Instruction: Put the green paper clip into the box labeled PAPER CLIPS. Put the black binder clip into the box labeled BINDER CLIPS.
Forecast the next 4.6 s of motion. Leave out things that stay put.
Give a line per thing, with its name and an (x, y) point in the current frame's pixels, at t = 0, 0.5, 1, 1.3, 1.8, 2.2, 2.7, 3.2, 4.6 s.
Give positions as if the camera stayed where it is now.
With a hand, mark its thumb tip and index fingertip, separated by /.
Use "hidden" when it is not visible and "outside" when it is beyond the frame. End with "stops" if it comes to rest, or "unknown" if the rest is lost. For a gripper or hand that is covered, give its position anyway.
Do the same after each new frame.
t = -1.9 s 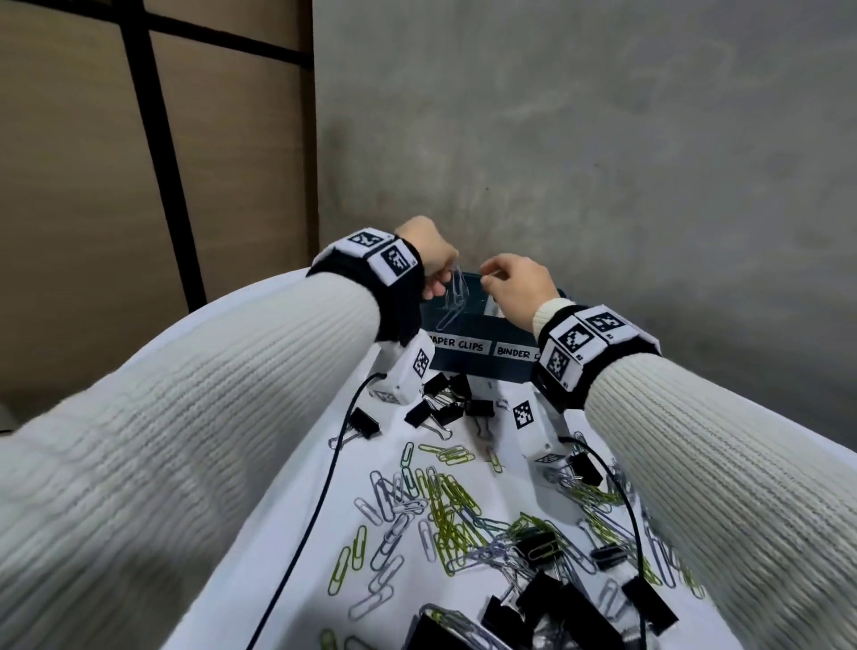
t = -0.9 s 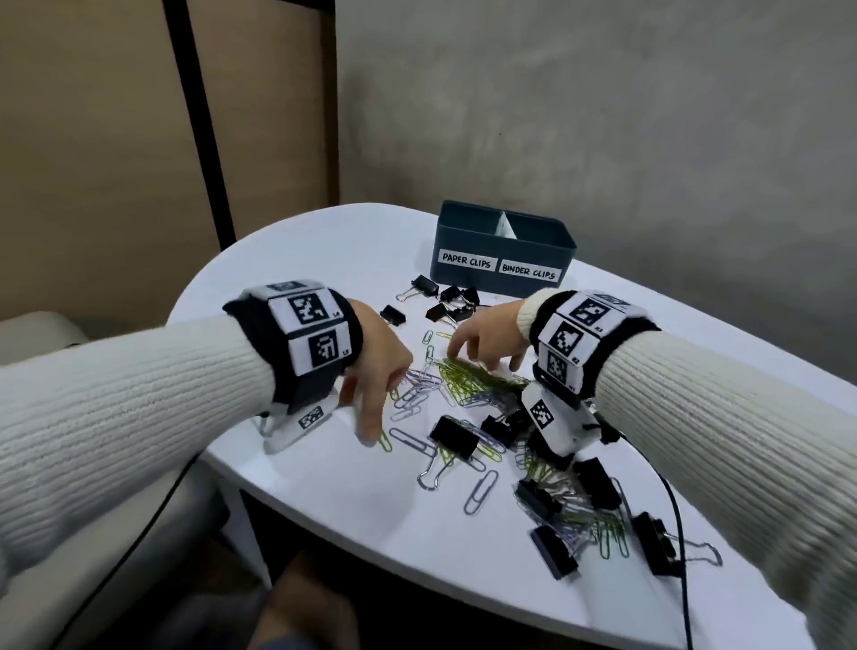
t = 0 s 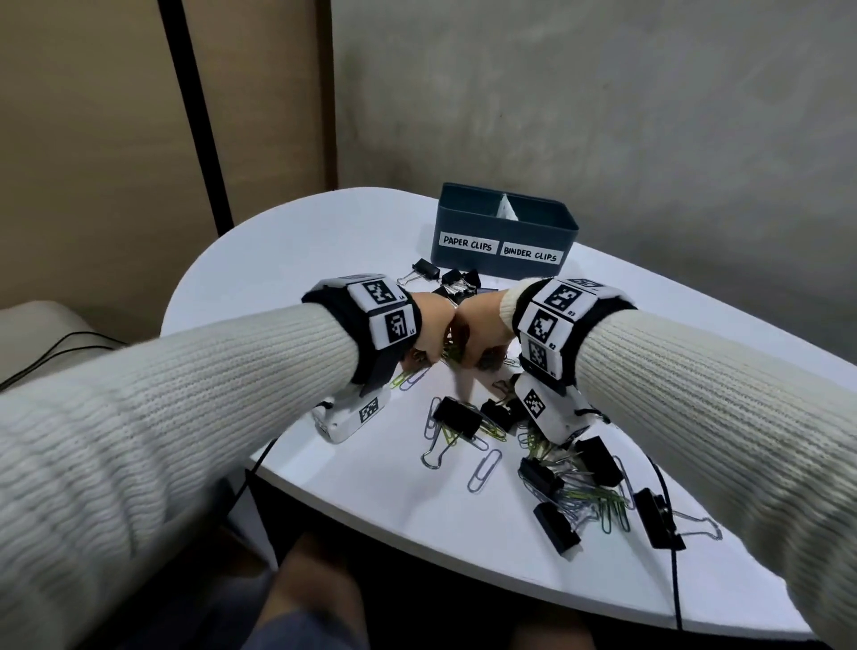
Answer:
bunch of green paper clips: (453, 348) (464, 293) (478, 177) hidden hidden hidden hidden hidden hidden
large black binder clip: (656, 517) (656, 517) (656, 517) (656, 517) (656, 517) (665, 530) (600, 441) (583, 421) (670, 485)
black binder clip: (557, 527) (557, 527) (557, 527) (557, 527) (557, 527) (548, 523) (512, 442) stops
left hand: (438, 352)/(435, 343) (447, 296)/(447, 295) (464, 178)/(459, 184) (471, 189)/(462, 184) (484, 385)/(482, 374) (576, 544)/(558, 458) (483, 423)/(483, 372) (454, 416)/(463, 391) (521, 371)/(547, 369)
right hand: (458, 363)/(455, 344) (484, 303)/(483, 302) (494, 175)/(489, 178) (498, 184)/(484, 179) (544, 362)/(541, 360) (625, 521)/(646, 495) (589, 429)/(587, 394) (590, 426)/(567, 388) (623, 365)/(580, 356)

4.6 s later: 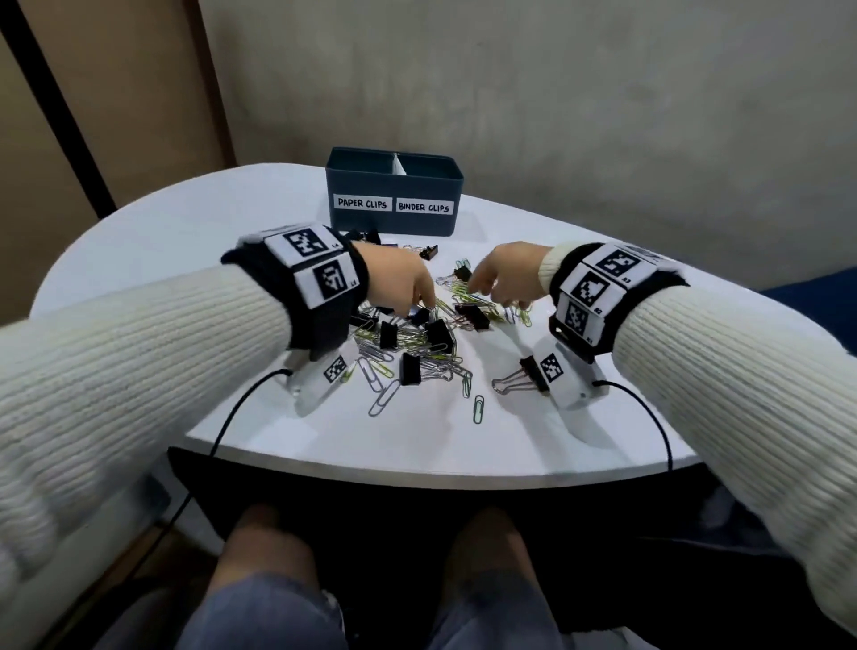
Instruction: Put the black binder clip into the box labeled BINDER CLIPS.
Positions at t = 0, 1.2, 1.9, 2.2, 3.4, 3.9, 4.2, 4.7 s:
black binder clip: (411, 369) (411, 369) (411, 369) (411, 369) (411, 369) (448, 335) (487, 319) hidden
black binder clip: (473, 316) (488, 344) (566, 344) (564, 344) hidden hidden hidden hidden
left hand: (411, 305)/(438, 302) (441, 360)/(428, 339) (534, 340)/(514, 316) (491, 325)/(509, 339) (413, 324)/(426, 324) (447, 356)/(439, 331) (489, 332)/(474, 319) (423, 276)/(416, 276)
right hand: (502, 288)/(470, 289) (493, 353)/(481, 336) (575, 326)/(552, 320) (542, 326)/(528, 317) (490, 333)/(486, 325) (486, 356)/(472, 335) (495, 350)/(482, 335) (472, 320)/(454, 272)

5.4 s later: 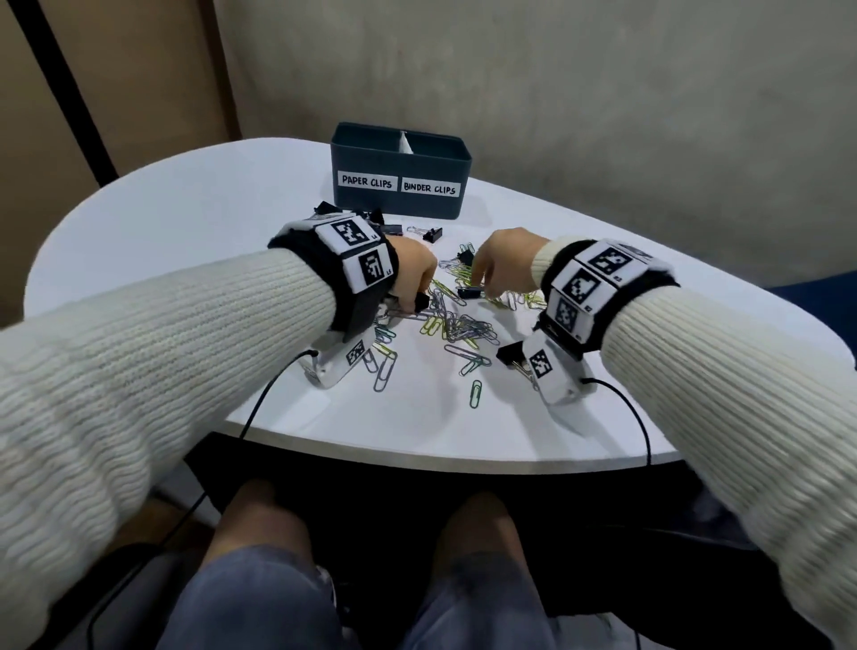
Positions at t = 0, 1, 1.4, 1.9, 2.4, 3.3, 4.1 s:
left hand: (406, 302)/(413, 286) (418, 280)/(413, 272) (424, 281)/(415, 266) (439, 268)/(422, 276) (534, 321)/(536, 305) (364, 316)/(352, 286) (358, 303)/(356, 289)
right hand: (489, 291)/(471, 280) (465, 298)/(461, 281) (471, 293)/(458, 280) (462, 244)/(447, 242) (569, 305)/(549, 301) (444, 300)/(438, 292) (386, 282)/(389, 272)

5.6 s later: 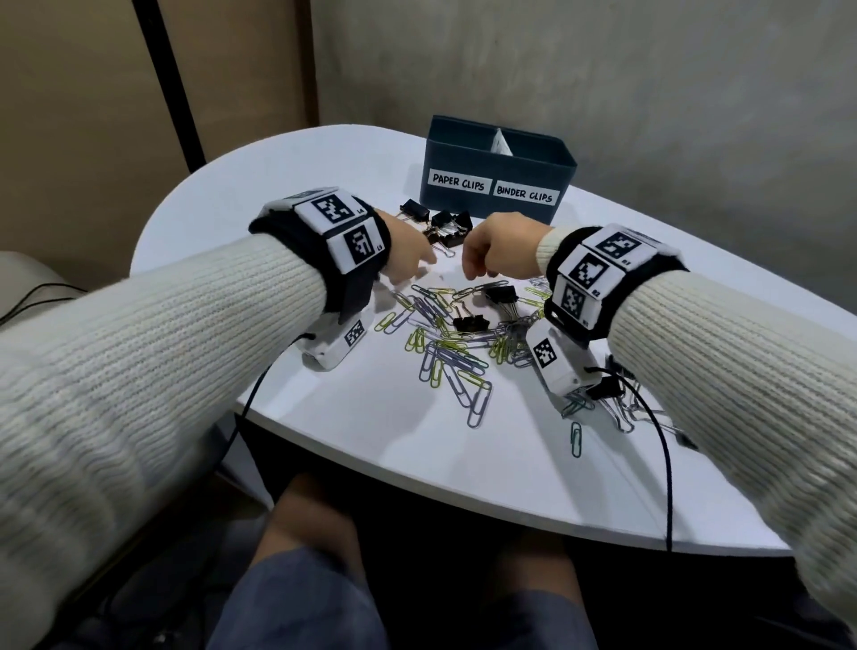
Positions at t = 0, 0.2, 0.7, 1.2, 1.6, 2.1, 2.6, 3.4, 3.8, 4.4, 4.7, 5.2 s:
small black binder clip: (470, 323) (475, 320) (470, 289) (463, 274) (462, 273) hidden hidden hidden hidden hidden hidden hidden
small black binder clip: (501, 293) (501, 293) (501, 293) (518, 306) (528, 315) (528, 315) (528, 315) (508, 287) (487, 289) (512, 268) (489, 274) (489, 274)
left hand: (399, 261)/(437, 254) (400, 257)/(420, 280) (422, 266)/(449, 286) (422, 278)/(426, 288) (439, 277)/(478, 267) unknown
right hand: (494, 254)/(466, 280) (494, 291)/(468, 316) (497, 268)/(465, 284) (529, 267)/(508, 291) (515, 270)/(484, 281) (533, 266)/(498, 277) (544, 281)/(515, 292) (503, 294)/(507, 280) (498, 280)/(483, 280) (521, 260)/(516, 255) (513, 273)/(501, 262) (549, 278)/(534, 287)

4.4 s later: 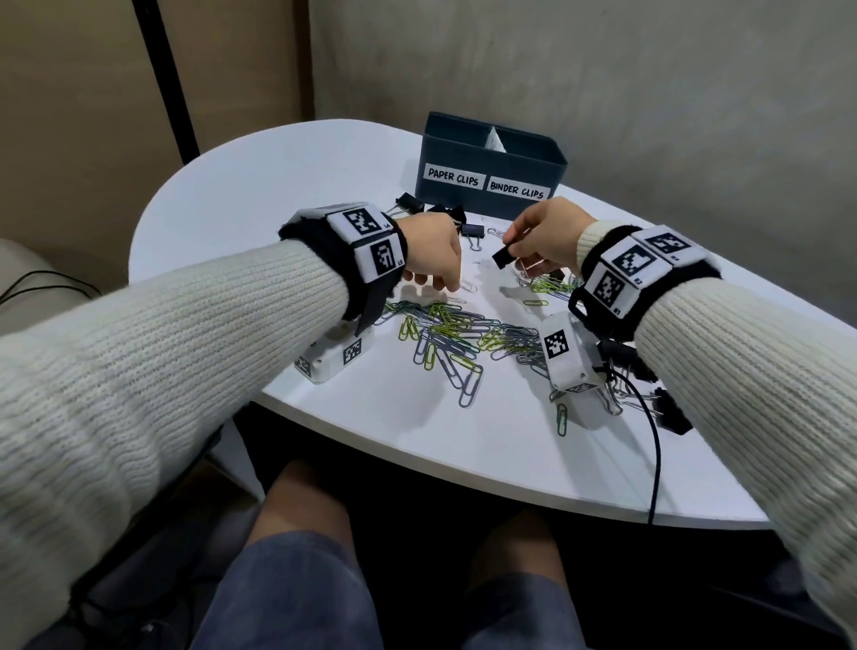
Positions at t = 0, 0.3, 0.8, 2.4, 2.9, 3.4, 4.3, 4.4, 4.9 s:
small black binder clip: (503, 257) (481, 263) (481, 263) (481, 263) (470, 268) hidden hidden hidden (445, 249)
bunch of green and silver paper clips: (449, 330) (449, 330) (449, 330) (449, 330) (449, 330) (449, 330) (511, 324) stops
left hand: (456, 286)/(448, 291) (457, 291)/(447, 297) (431, 300)/(454, 302) (443, 277)/(447, 289) (439, 278)/(458, 273) (439, 273)/(436, 270) (473, 341)/(473, 297) (480, 345)/(479, 290) (415, 349)/(470, 299)
right hand: (512, 252)/(507, 246) (504, 265)/(493, 254) (539, 269)/(524, 279) (537, 271)/(496, 280) (572, 265)/(540, 279) (553, 276)/(549, 265) (583, 268)/(559, 268) (581, 287)/(570, 275) (555, 297)/(542, 287)

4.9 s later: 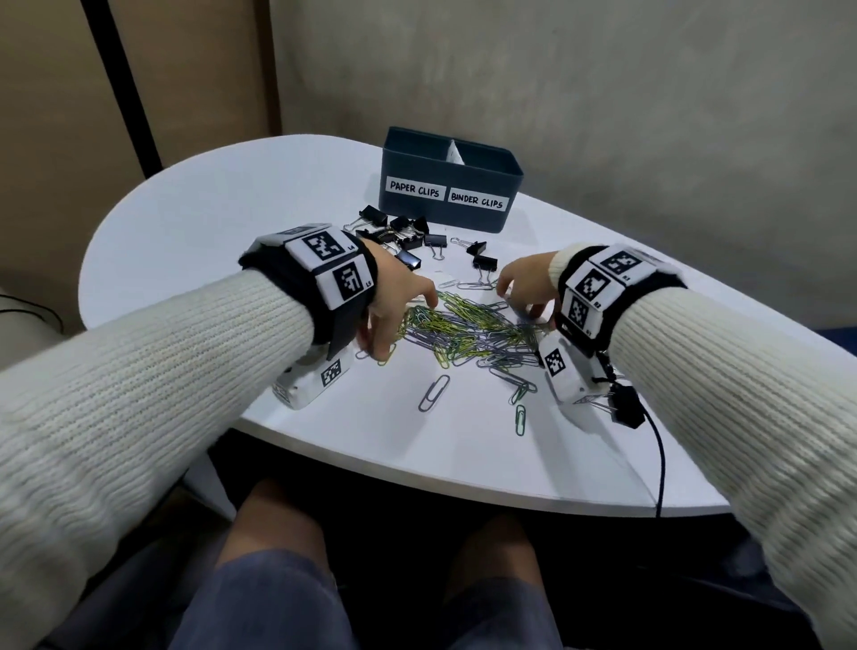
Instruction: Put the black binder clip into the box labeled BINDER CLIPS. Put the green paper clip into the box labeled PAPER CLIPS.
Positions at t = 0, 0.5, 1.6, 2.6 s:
bunch of green and silver paper clips: (469, 330) (464, 331) (466, 312) (451, 100)
left hand: (378, 358)/(433, 307) (429, 383)/(411, 350) (430, 325)/(436, 305) (425, 127)/(430, 121)
right hand: (514, 302)/(504, 293) (521, 399)/(504, 410) (487, 331)/(477, 307) (464, 100)/(465, 83)

